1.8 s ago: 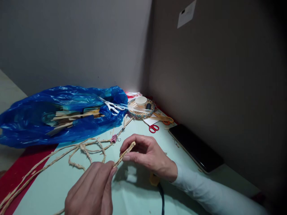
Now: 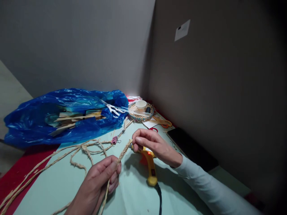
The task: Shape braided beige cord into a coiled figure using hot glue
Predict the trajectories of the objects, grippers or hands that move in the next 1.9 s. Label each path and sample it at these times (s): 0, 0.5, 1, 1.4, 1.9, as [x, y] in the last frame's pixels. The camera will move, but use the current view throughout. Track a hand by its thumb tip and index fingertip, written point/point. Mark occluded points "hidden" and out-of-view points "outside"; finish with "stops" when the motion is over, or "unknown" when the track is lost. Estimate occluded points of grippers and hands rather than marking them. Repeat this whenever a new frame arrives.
braided beige cord: [120, 159] [123, 166] [127, 169] [127, 164] [127, 165]
left hand: [122, 160]/[119, 171] [123, 169]/[118, 179] [130, 172]/[124, 176] [129, 164]/[127, 174] [128, 167]/[126, 173]
right hand: [135, 138]/[135, 145] [208, 211]/outside [129, 138]/[127, 152] [127, 146]/[128, 158] [126, 148]/[126, 158]

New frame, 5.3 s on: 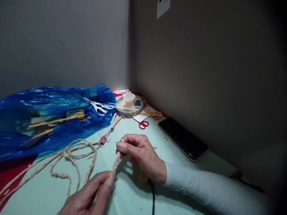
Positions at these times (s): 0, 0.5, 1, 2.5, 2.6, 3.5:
braided beige cord: [115, 165] [111, 163] [94, 153] [69, 164] [70, 164] [72, 167]
yellow hot glue gun: [141, 157] [141, 157] [139, 150] hidden [116, 170] [119, 171]
right hand: [116, 144]/[121, 154] [120, 133]/[118, 143] [136, 167]/[149, 166] unknown

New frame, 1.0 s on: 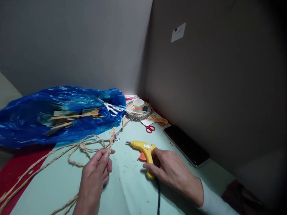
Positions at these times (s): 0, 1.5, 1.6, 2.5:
braided beige cord: [110, 147] [94, 151] [94, 152] [96, 154]
yellow hot glue gun: [147, 150] hidden [128, 160] [131, 161]
left hand: [112, 150]/[111, 153] [92, 154]/[94, 158] [94, 154]/[95, 159] [94, 158]/[95, 161]

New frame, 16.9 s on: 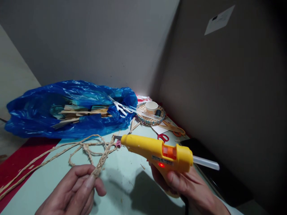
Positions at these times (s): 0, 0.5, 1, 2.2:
braided beige cord: hidden hidden [92, 158] [112, 178]
yellow hot glue gun: [158, 153] [155, 152] [155, 144] [150, 170]
right hand: [163, 170]/[149, 174] [160, 171]/[152, 181] [158, 140]/[144, 157] [126, 170]/[120, 170]

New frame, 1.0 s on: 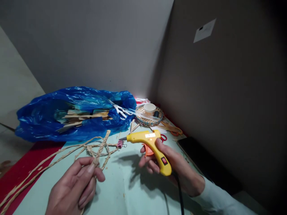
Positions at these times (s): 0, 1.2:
braided beige cord: [97, 156] [116, 173]
yellow hot glue gun: [152, 142] [148, 164]
left hand: [98, 162]/[95, 165] [117, 172]/[114, 179]
right hand: [155, 139]/[143, 155] [127, 164]/[122, 165]

